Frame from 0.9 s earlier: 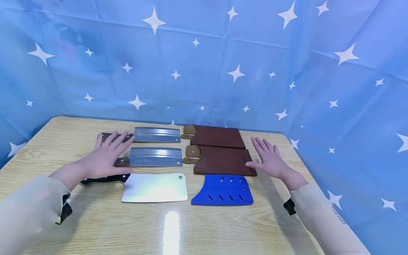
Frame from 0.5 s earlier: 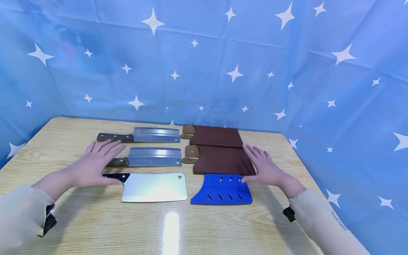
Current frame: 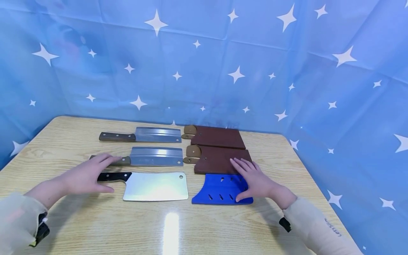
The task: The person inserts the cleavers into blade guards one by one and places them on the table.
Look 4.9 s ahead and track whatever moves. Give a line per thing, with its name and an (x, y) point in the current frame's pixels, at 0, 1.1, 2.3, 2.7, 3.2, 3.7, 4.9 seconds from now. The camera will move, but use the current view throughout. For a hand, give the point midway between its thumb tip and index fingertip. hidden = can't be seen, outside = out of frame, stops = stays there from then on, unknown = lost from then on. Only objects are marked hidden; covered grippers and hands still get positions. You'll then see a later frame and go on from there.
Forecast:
cleaver with black handle: (138, 183) (137, 183) (153, 161) (154, 161) (155, 162) (158, 168) (157, 172)
blue plastic blade guard: (224, 189) (228, 195) (221, 176) (220, 176) (222, 175) (224, 174) (226, 176)
left hand: (124, 174) (112, 179) (131, 163) (133, 164) (133, 167) stops
right hand: (237, 180) (241, 195) (236, 177) (236, 177) (237, 176) (241, 174) (242, 175)

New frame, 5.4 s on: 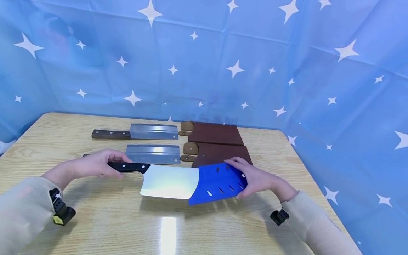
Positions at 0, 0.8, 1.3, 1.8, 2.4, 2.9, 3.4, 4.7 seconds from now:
cleaver with black handle: (155, 176) (174, 177) (174, 186) stops
blue plastic blade guard: (219, 183) (197, 182) (197, 192) stops
cleaver with light wooden handle: (135, 156) (135, 156) (135, 156) (135, 156) (135, 156) (133, 156) (128, 158) (143, 160)
left hand: (133, 171) (153, 173) (154, 181) (145, 168) (124, 157) (114, 165) (108, 166) (123, 160)
right hand: (236, 180) (215, 181) (214, 192) (217, 174) (229, 154) (234, 159) (238, 163) (233, 158)

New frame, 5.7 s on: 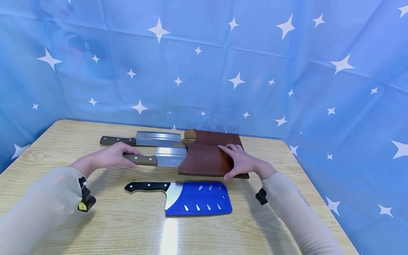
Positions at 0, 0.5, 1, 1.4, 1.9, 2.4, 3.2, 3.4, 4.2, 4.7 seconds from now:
cleaver with light wooden handle: (164, 159) (170, 159) (173, 157) (172, 157) (168, 159) (168, 165) stops
brown leather blade sheath: (210, 160) (205, 160) (201, 158) (200, 158) (197, 159) (196, 166) (197, 170) stops
left hand: (145, 162) (151, 162) (157, 161) (161, 160) (167, 161) (168, 167) (150, 142) (144, 139) (128, 143) (127, 145)
right hand: (226, 161) (221, 160) (217, 158) (216, 158) (212, 160) (210, 166) (222, 142) (222, 139) (228, 142) (230, 147)

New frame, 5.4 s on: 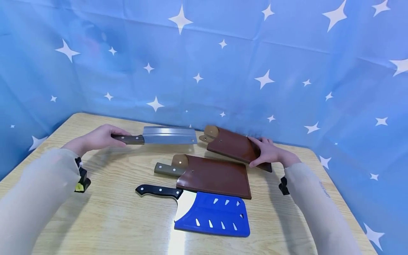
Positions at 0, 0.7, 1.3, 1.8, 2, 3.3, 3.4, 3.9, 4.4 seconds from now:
cleaver with dark wooden handle: (152, 137) (157, 134) (166, 137) (173, 139) (175, 139) (179, 136) (180, 137) (184, 138) (183, 141)
brown leather blade sheath: (235, 147) (232, 148) (227, 147) (221, 146) (219, 146) (208, 142) stops
left hand: (134, 141) (139, 137) (149, 139) (156, 140) (158, 140) (180, 137) (181, 137) (186, 139) (186, 141)
right hand: (255, 150) (252, 151) (247, 149) (241, 148) (239, 148) (228, 142) (228, 142) (227, 144) (225, 146)

